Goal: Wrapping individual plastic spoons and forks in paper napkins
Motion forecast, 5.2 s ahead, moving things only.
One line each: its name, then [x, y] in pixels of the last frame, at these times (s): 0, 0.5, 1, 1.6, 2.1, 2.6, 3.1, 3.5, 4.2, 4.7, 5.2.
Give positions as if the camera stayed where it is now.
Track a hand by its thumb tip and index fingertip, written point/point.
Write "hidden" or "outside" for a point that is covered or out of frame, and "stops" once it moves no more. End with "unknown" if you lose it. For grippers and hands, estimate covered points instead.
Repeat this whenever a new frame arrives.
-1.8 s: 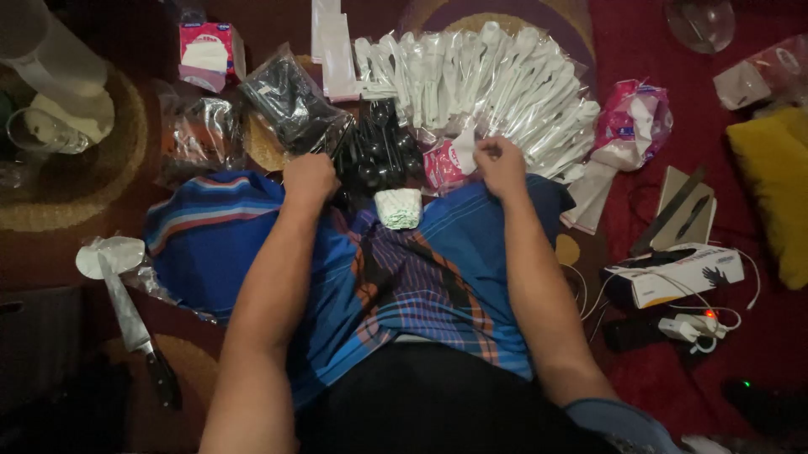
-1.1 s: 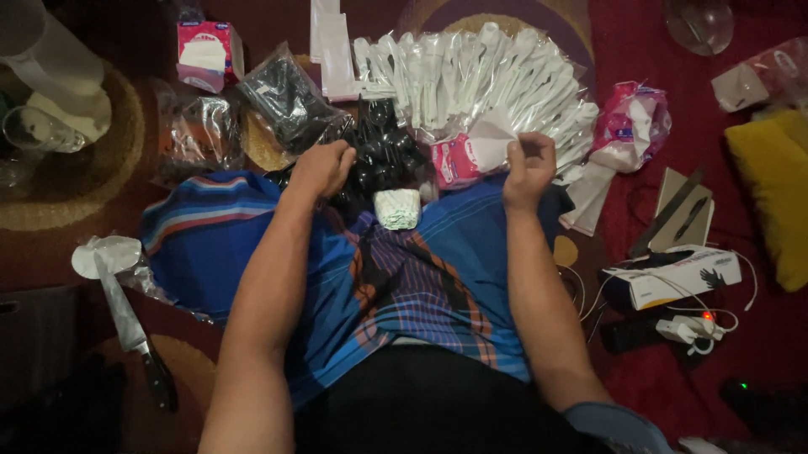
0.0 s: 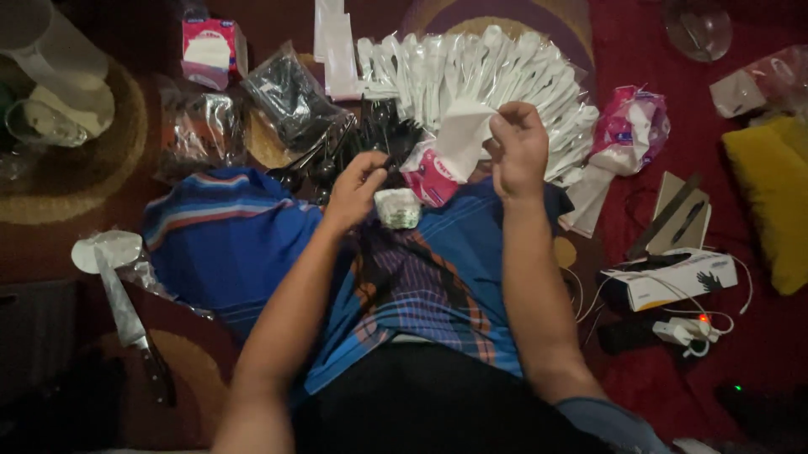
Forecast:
white paper napkin: [463, 136] [491, 130] [491, 121] [418, 184] [432, 197] [415, 170] [404, 170] [452, 144] [437, 144] [432, 137] [425, 157]
black plastic spork: [385, 164] [387, 163] [387, 164] [386, 183] [417, 182] [381, 174] [377, 174] [388, 159] [408, 172] [410, 167] [419, 177]
pink tissue pack: [431, 175] [471, 154] stops
left hand: [383, 172]/[387, 163] [386, 180]/[392, 174] [391, 180]/[392, 173] [379, 204]/[389, 200] [408, 203]/[412, 201] [382, 170]/[382, 166] [380, 167]/[383, 162] [391, 177]/[390, 169] [405, 189]/[412, 184] [401, 186]/[403, 181] [398, 173]/[391, 166]
right hand: [493, 117]/[505, 108] [511, 111]/[523, 103] [507, 119]/[519, 110] [433, 159]/[428, 149] [458, 137]/[457, 143] [452, 126]/[436, 156] [423, 161]/[416, 151] [446, 154]/[447, 145] [446, 155]/[440, 139] [428, 161]/[433, 147] [430, 155]/[431, 154]

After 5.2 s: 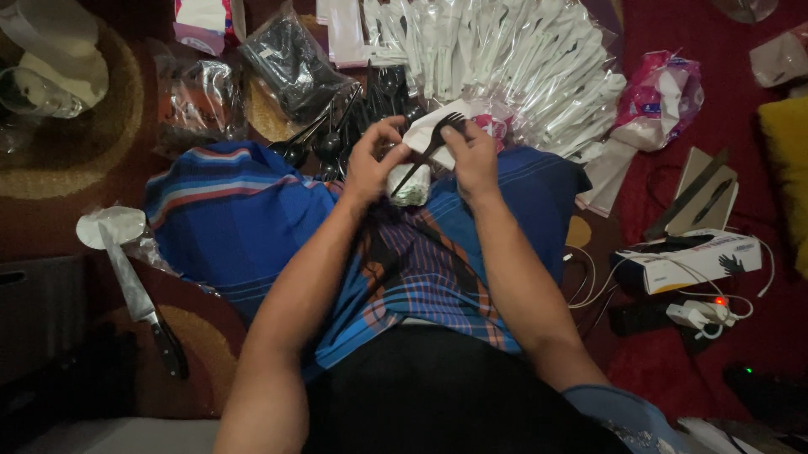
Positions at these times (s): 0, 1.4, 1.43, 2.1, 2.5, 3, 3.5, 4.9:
white paper napkin: [436, 130] [438, 136] [438, 137] [439, 140] [440, 140] [450, 127] [446, 129] [409, 130]
black plastic spork: [429, 151] [443, 143] [443, 143] [449, 138] [447, 138] [443, 134] [442, 136] [416, 106]
left hand: [406, 147]/[399, 139] [413, 166]/[409, 161] [414, 166]/[410, 159] [423, 167]/[419, 152] [423, 167]/[418, 156] [419, 163]/[415, 151] [416, 164]/[416, 157] [395, 141]/[389, 131]
right hand: [442, 127]/[442, 126] [459, 117]/[461, 114] [460, 116]/[462, 114] [464, 114]/[466, 115] [468, 116]/[474, 111] [479, 113]/[490, 96] [479, 113]/[514, 83] [458, 110]/[404, 143]

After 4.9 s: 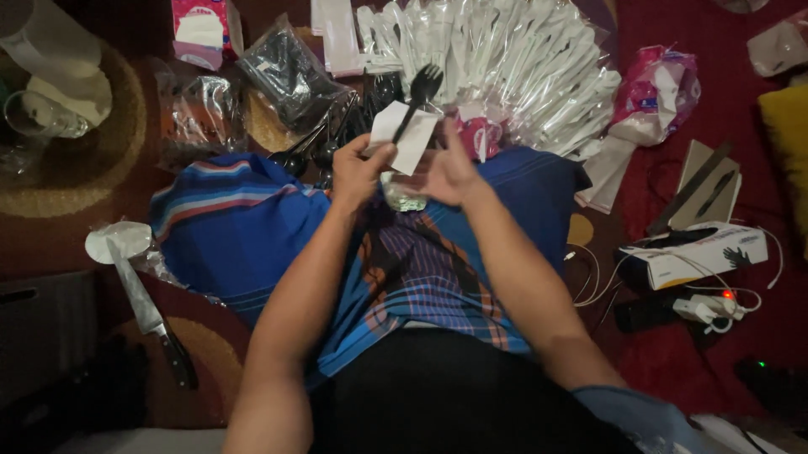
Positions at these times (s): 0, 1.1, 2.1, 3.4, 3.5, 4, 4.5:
white paper napkin: [404, 135] [431, 123] [426, 131] [435, 137] [437, 137] [414, 144] [409, 147]
black plastic spork: [410, 111] [428, 131] [426, 135] [431, 141] [432, 140] [413, 166] [410, 173]
left hand: [391, 146]/[384, 137] [404, 160]/[401, 149] [404, 159]/[401, 149] [415, 165]/[413, 155] [418, 167]/[416, 156] [400, 148]/[395, 142] [397, 148]/[404, 141]
right hand: [451, 113]/[399, 147] [463, 117]/[471, 92] [454, 118]/[465, 98] [444, 113]/[450, 102] [440, 113]/[449, 100] [408, 139]/[417, 143] [409, 140]/[411, 148]

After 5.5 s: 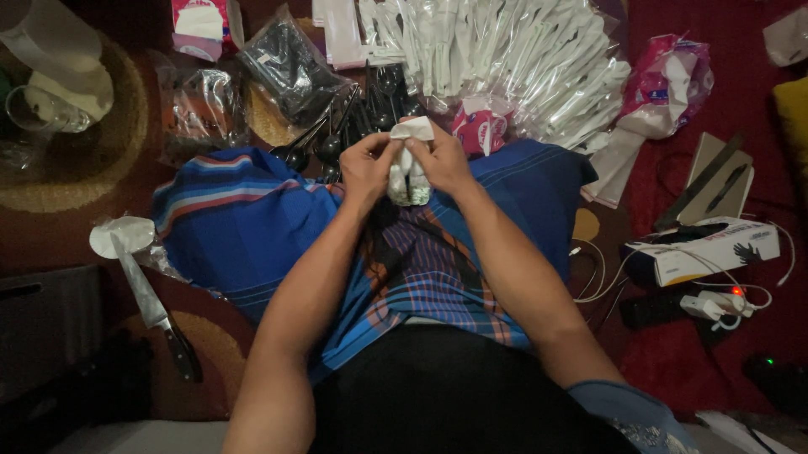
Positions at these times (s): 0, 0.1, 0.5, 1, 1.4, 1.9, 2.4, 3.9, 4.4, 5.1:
white paper napkin: [408, 146] [404, 147] [397, 152] [396, 144] [382, 132] [393, 147] [400, 155] [442, 132] stops
black plastic spork: [408, 168] [403, 168] [397, 168] [402, 163] [388, 152] [394, 161] [405, 167] [439, 141] stops
left hand: [401, 141]/[397, 137] [394, 139]/[391, 136] [390, 140]/[387, 140] [402, 139]/[392, 132] [380, 130]/[374, 133] [375, 127]/[377, 126] [392, 135]/[392, 136] [409, 153]/[410, 140] [417, 158]/[417, 159] [421, 163]/[425, 147]
right hand: [407, 141]/[407, 132] [405, 138]/[404, 126] [402, 147]/[405, 139] [404, 150]/[396, 130] [385, 168]/[383, 137] [429, 131]/[428, 116] [406, 150]/[407, 138] [470, 98]/[468, 107] [470, 99]/[469, 111] [460, 101]/[461, 118]

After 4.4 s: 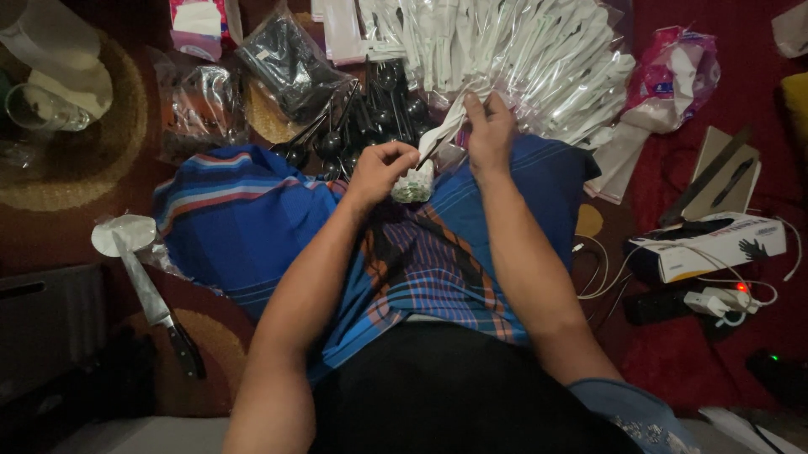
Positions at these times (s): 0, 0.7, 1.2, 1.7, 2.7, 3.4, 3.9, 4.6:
left hand: [417, 155]/[418, 155] [421, 160]/[425, 144] [422, 164]/[432, 165] [418, 157]/[427, 156] [417, 150]/[414, 153] [416, 149]/[418, 155] [417, 153]/[419, 162] [417, 161]/[429, 145]
right hand: [471, 94]/[470, 106] [461, 97]/[462, 113] [462, 98]/[460, 114] [456, 97]/[457, 116] [458, 94]/[453, 109] [459, 92]/[457, 105] [457, 93]/[462, 109] [447, 101]/[439, 111]

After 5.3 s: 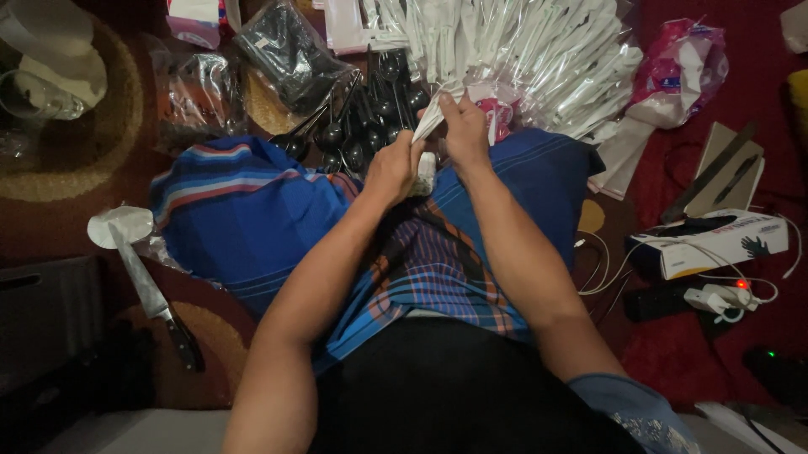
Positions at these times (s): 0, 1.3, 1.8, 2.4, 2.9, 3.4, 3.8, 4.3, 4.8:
white paper napkin: [432, 116] [428, 111] [428, 109] [375, 77] [297, 73] [345, 77] [384, 94] [375, 84] [372, 81]
black plastic spork: [431, 121] [426, 120] [425, 118] [373, 85] [296, 84] [343, 87] [382, 103] [373, 95] [370, 92]
clear plastic sleeve: hidden hidden hidden hidden hidden [453, 144] [440, 146] [411, 161] [416, 125]
left hand: [423, 144]/[416, 148] [408, 145]/[402, 162] [409, 145]/[404, 160] [363, 118]/[363, 135] [302, 122]/[306, 139] [339, 124]/[340, 144] [368, 136]/[367, 154] [376, 127]/[383, 130] [372, 119]/[371, 145]
right hand: [428, 94]/[424, 114] [430, 95]/[427, 108] [434, 93]/[429, 100] [465, 83]/[448, 87] [461, 122]/[459, 119] [460, 150]/[466, 131] [434, 144]/[434, 137] [446, 150]/[442, 149] [467, 99]/[422, 116]

